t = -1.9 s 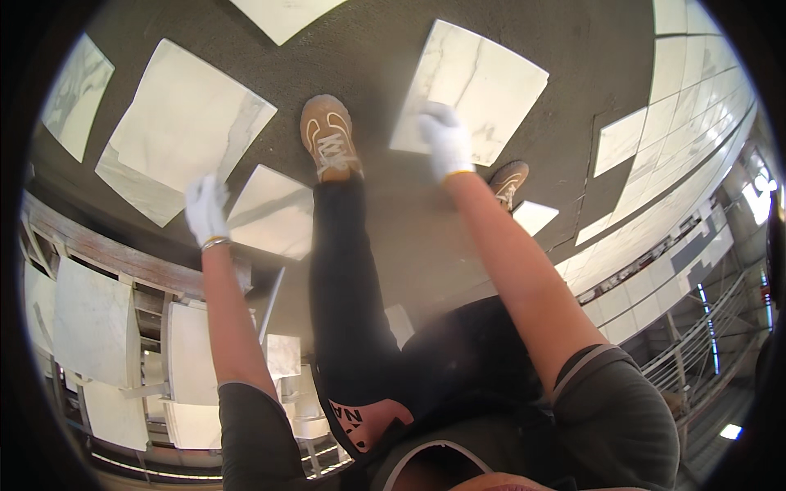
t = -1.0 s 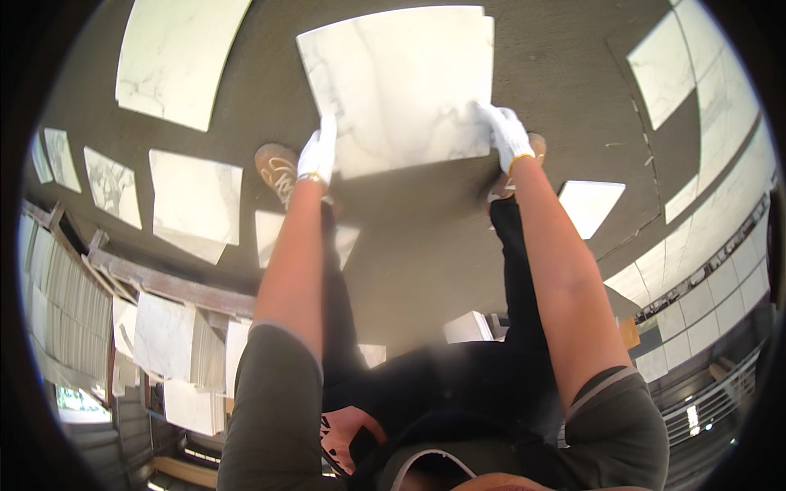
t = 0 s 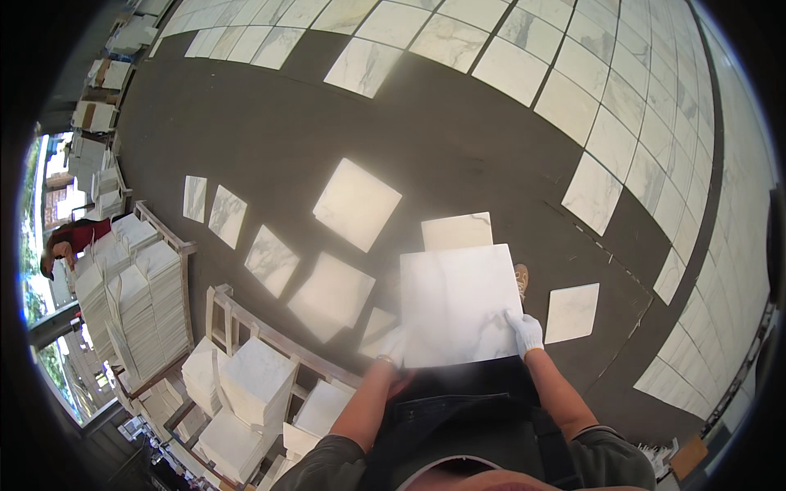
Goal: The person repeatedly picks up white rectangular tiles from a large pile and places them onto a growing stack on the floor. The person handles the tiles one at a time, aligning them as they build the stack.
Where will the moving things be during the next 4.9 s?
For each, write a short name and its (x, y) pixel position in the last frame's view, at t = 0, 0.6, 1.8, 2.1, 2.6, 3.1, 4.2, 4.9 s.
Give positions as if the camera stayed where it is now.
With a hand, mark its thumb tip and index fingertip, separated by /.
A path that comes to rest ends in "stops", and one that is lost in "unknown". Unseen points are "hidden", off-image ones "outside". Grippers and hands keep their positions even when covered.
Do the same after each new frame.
white marble tile with bold grey veins: (458, 304) (443, 302) (493, 204) (525, 147) (498, 122) (486, 117) stops
left hand: (416, 324)/(420, 330) (397, 314)/(394, 322) (421, 197)/(414, 210) (450, 137)/(451, 157) (457, 114)/(449, 123) (450, 112)/(444, 119) (452, 117)/(442, 122) (448, 119)/(438, 119)
right hand: (511, 312)/(509, 324) (496, 310)/(498, 318) (557, 230)/(535, 246) (576, 183)/(557, 200) (532, 155)/(521, 169) (516, 142)/(508, 152) (507, 151)/(504, 161) (504, 152)/(503, 161)

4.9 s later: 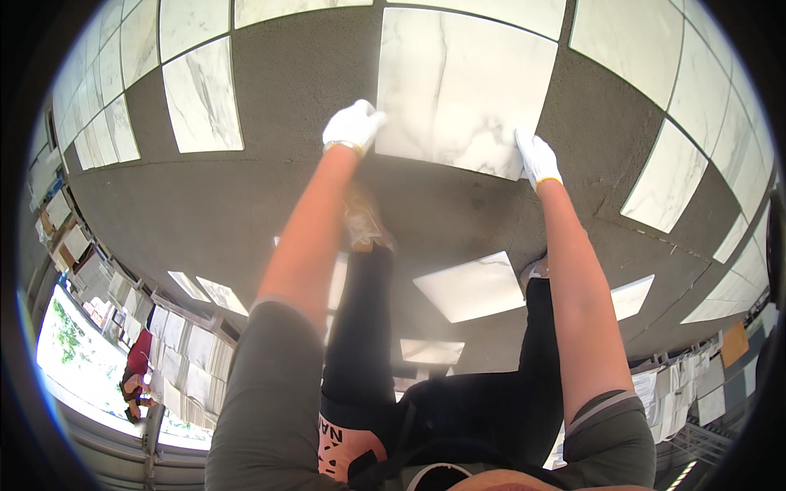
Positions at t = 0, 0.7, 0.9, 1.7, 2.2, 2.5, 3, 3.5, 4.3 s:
white marble tile with a veined corner: (472, 287) (472, 287) (472, 287) (472, 287) (472, 287) (472, 287) (470, 282) (488, 278) (569, 214)
left hand: (385, 116)/(368, 116) (390, 114)/(366, 104) (395, 106)/(366, 79) (376, 148)/(360, 135) (439, 251)/(437, 248) (444, 266)/(439, 260) (490, 266)/(471, 241) (477, 250)/(463, 240) (526, 164)/(515, 166)
right hand: (517, 133)/(517, 138) (517, 138)/(532, 148) (517, 143)/(530, 151) (538, 176)/(540, 172) (524, 250)/(525, 243) (538, 277)/(535, 271) (524, 292)/(509, 293) (550, 273)/(541, 272) (616, 232)/(609, 223)

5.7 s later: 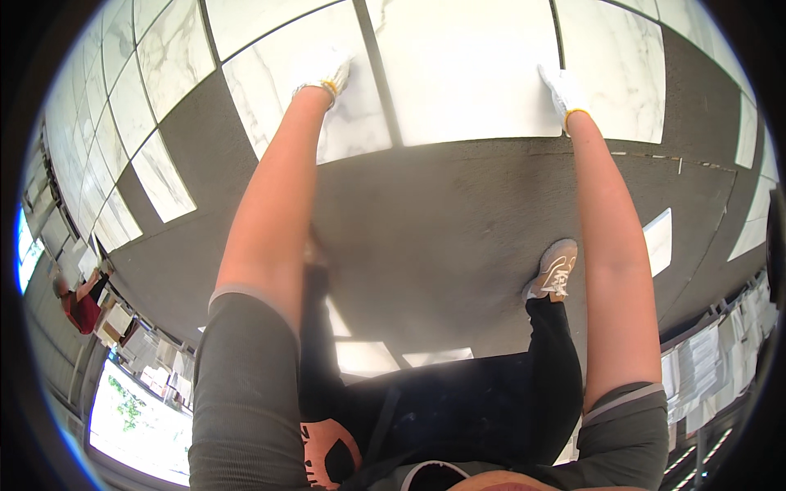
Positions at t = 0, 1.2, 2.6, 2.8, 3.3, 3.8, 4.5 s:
left hand: (359, 56)/(347, 58) (266, 283)/(266, 273) (244, 481)/(241, 463) outside/(202, 470) outside/(286, 441) (660, 482)/(662, 476) (654, 430)/(655, 421)
right hand: (537, 64)/(544, 75) (530, 292)/(531, 299) (621, 458)/(618, 444) (591, 469)/(587, 462) (444, 488)/(440, 487) (449, 468)/(442, 465) (481, 480)/(477, 479)

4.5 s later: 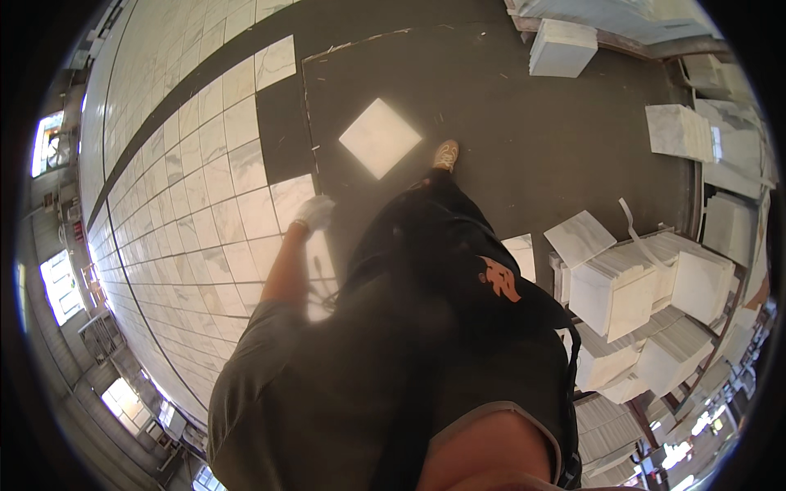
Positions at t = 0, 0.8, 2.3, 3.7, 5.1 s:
white marble tile with faint markings: (379, 137) (379, 137) (379, 137) (379, 137) (331, 137)
left hand: (332, 209)/(333, 207) (372, 157)/(374, 159) (444, 245)/(438, 247) (362, 190)/(370, 192) (339, 164)/(345, 163)
right hand: (534, 289)/(529, 292) (623, 179)/(618, 183) (501, 29)/(502, 35) (369, 95)/(379, 99) (338, 105)/(344, 106)

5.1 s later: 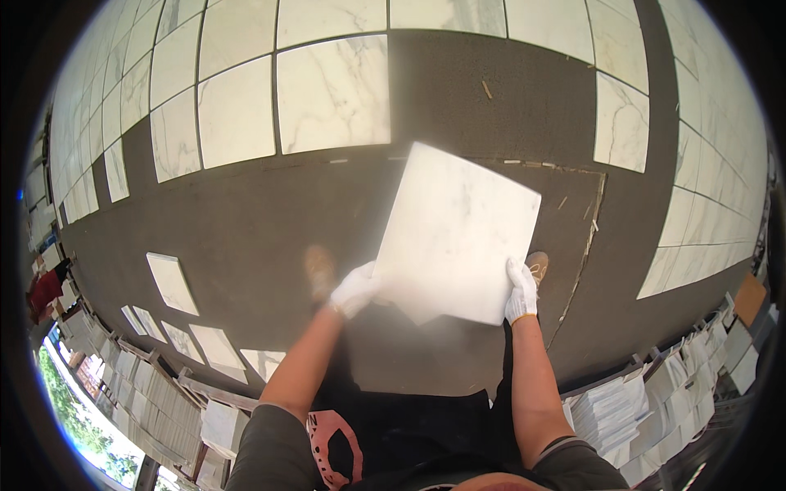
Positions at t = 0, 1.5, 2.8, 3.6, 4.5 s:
white marble tile with faint markings: (457, 236) (453, 93) (449, 96) hidden (455, 92)
left hand: (394, 276)/(396, 269) (398, 119)/(395, 117) (404, 124)/(390, 122) (356, 261)/(357, 266) (269, 403)/(272, 402)
right hand: (511, 264)/(503, 258) (499, 99)/(505, 105) (496, 122)/(514, 125) (505, 234)/(508, 233) (533, 362)/(527, 349)

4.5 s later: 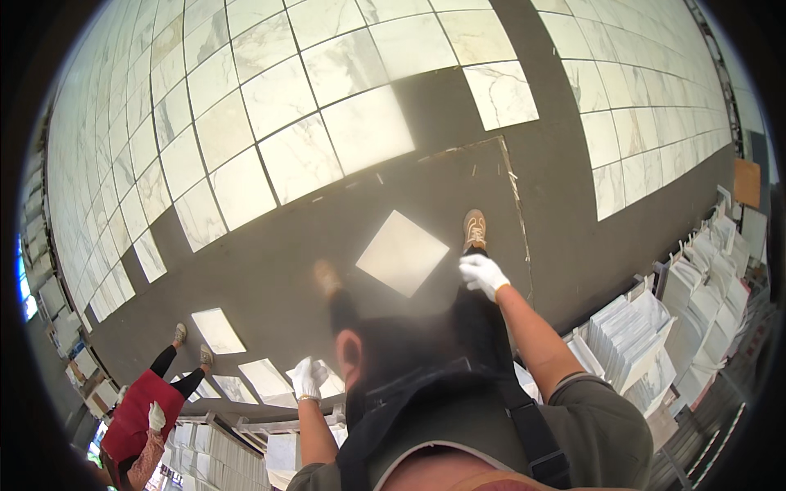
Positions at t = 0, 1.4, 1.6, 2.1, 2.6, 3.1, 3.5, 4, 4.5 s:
cream-white marble tile with thin veins: hidden (590, 436) (590, 436) (590, 436) (590, 436) (590, 436) (590, 436) (584, 438) (579, 421)
left hand: (307, 357)/(309, 358) (303, 388)/(302, 383) (295, 361)/(296, 359) (375, 354)/(372, 344) (447, 413)/(446, 403) (504, 398)/(508, 393) (563, 421)/(562, 412) (557, 449)/(552, 443) (557, 448)/(557, 438)
right hand: (460, 267)/(459, 263) (495, 411)/(496, 405) (476, 432)/(476, 425) (405, 451)/(405, 448) (454, 466)/(454, 462) (481, 469)/(480, 464) (532, 472)/(531, 467) (581, 444)/(584, 436) (582, 440)/(587, 431)

